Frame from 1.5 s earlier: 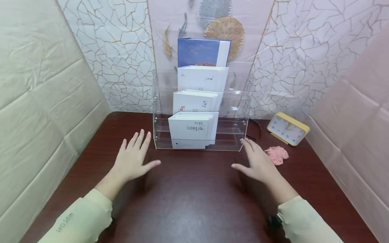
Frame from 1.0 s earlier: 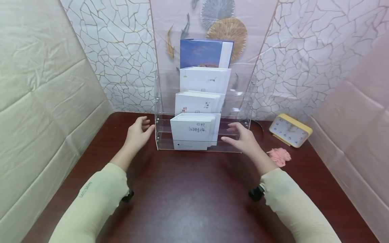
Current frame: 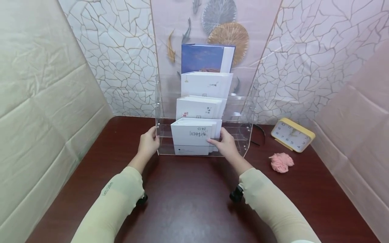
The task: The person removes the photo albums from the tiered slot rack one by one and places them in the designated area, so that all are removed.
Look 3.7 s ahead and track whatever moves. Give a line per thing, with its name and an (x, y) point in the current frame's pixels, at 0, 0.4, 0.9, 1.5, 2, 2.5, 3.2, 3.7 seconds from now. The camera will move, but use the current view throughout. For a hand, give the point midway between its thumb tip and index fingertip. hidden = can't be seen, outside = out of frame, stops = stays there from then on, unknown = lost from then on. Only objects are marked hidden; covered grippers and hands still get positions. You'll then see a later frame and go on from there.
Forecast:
white photo album with black lettering: (194, 137) (189, 135) (181, 133) (181, 133) (184, 129) (190, 122) (227, 118) (272, 134)
right hand: (214, 135) (211, 132) (200, 127) (200, 127) (204, 123) (211, 115) (249, 111) (295, 127)

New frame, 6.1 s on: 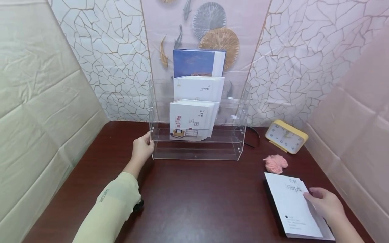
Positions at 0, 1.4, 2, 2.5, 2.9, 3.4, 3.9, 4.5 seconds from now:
white photo album with furniture illustration: (193, 122) (193, 120) (191, 120) (178, 116) (174, 116) (179, 107) (201, 100) (232, 164)

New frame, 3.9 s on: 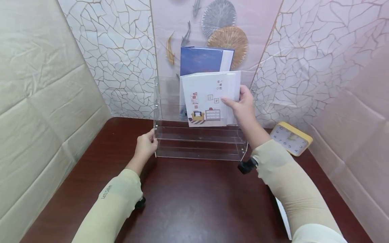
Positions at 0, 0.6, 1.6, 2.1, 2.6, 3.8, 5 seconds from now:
white photo album with furniture illustration: (210, 100) (238, 166) (242, 197) stops
white photo album with tent illustration: (182, 105) (182, 105) (182, 105) (182, 105) (182, 105) (203, 99) (186, 90)
right hand: (230, 94) (253, 152) (260, 184) (262, 185) (261, 179) (222, 93) (205, 85)

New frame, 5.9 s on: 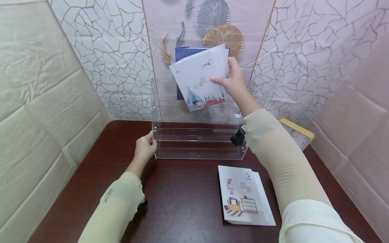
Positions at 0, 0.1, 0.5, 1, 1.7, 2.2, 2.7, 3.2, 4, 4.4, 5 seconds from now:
white photo album with tent illustration: (201, 78) (201, 78) (201, 70) (205, 103) (190, 190) (190, 191) stops
blue photo album: (185, 54) (185, 54) (185, 54) (185, 54) (185, 54) (185, 54) (185, 54) (185, 54) (202, 75) (201, 74) (179, 63)
right hand: (220, 71) (220, 71) (221, 65) (226, 96) (207, 176) (211, 179) (209, 187) unknown

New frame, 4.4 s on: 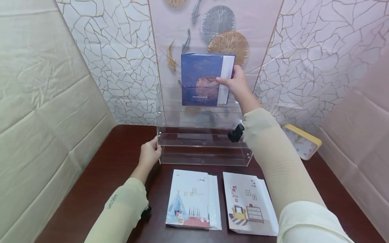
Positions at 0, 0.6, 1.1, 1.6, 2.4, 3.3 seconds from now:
blue photo album: (207, 80) (183, 68) (184, 66) (200, 55) (203, 49) (175, 191)
right hand: (226, 75) (203, 55) (202, 54) (220, 44) (228, 45) (189, 167)

